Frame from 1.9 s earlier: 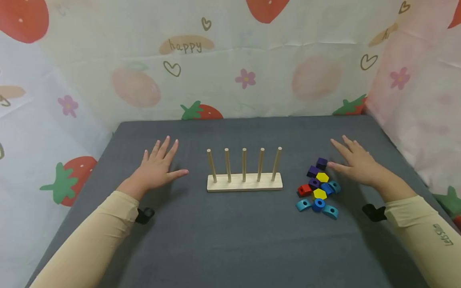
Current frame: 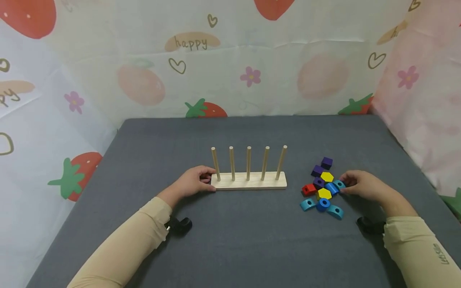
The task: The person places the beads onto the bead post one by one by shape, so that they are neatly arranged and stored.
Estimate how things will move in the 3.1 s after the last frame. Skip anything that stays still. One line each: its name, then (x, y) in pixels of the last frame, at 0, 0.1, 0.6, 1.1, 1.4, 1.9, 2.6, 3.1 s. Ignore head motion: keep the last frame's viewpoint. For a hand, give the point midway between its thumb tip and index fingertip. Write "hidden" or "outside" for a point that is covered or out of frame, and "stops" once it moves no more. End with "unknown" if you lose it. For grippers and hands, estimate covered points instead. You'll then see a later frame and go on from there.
light blue semicircular bead: (339, 185) (340, 185) (338, 182) (338, 175) (335, 157) (304, 135) (252, 132) (223, 142)
right hand: (327, 184) (327, 184) (328, 182) (327, 171) (325, 156) (298, 135) (251, 133) (223, 141)

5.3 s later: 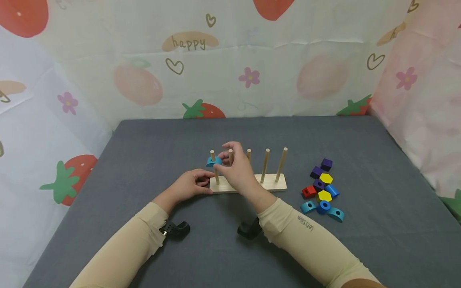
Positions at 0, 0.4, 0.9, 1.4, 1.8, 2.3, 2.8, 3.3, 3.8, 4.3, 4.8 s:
light blue semicircular bead: (214, 162) (216, 172) (217, 178) (218, 182) stops
right hand: (217, 154) (217, 166) (218, 173) (218, 173) (219, 166) (222, 158) (237, 151) (283, 153) (317, 174) (326, 197) (324, 209)

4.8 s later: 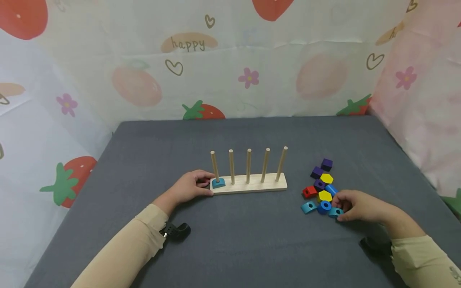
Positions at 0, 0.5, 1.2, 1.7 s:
light blue semicircular bead: (336, 212) (335, 207) (323, 172) (296, 143)
right hand: (325, 209) (325, 203) (314, 171) (289, 146)

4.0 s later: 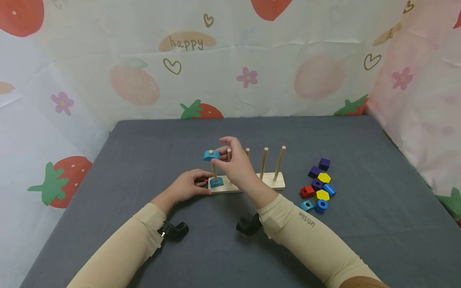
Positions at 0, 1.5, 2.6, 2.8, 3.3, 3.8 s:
light blue semicircular bead: (211, 155) (215, 178) stops
right hand: (214, 149) (216, 172) (216, 159) (217, 154) (228, 148) (268, 159)

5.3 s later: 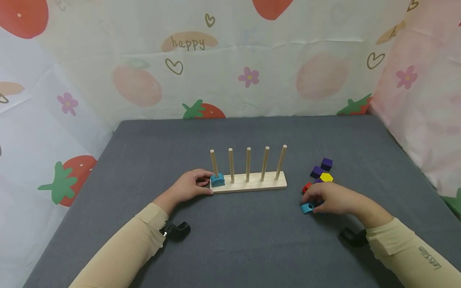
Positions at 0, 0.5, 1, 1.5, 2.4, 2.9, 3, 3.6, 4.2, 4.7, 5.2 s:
light blue semicircular bead: (308, 208) (303, 205) (298, 185) (280, 175) (226, 148) (213, 147) (213, 148) (212, 155) (214, 165) (216, 173) (216, 175)
right hand: (299, 204) (296, 199) (291, 178) (274, 172) (223, 147) (210, 146) (210, 147) (210, 152) (215, 160) (216, 168) (217, 168)

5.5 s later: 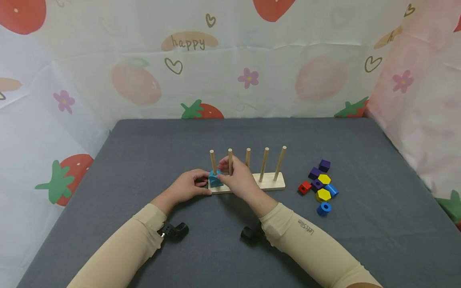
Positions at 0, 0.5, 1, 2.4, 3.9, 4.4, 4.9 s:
red polygonal bead: (305, 188) (305, 188) (305, 188) (305, 188) (302, 182) (300, 160) (282, 137)
right hand: (216, 167) (221, 157) (231, 153) (290, 177) (293, 179) (292, 159) (276, 137)

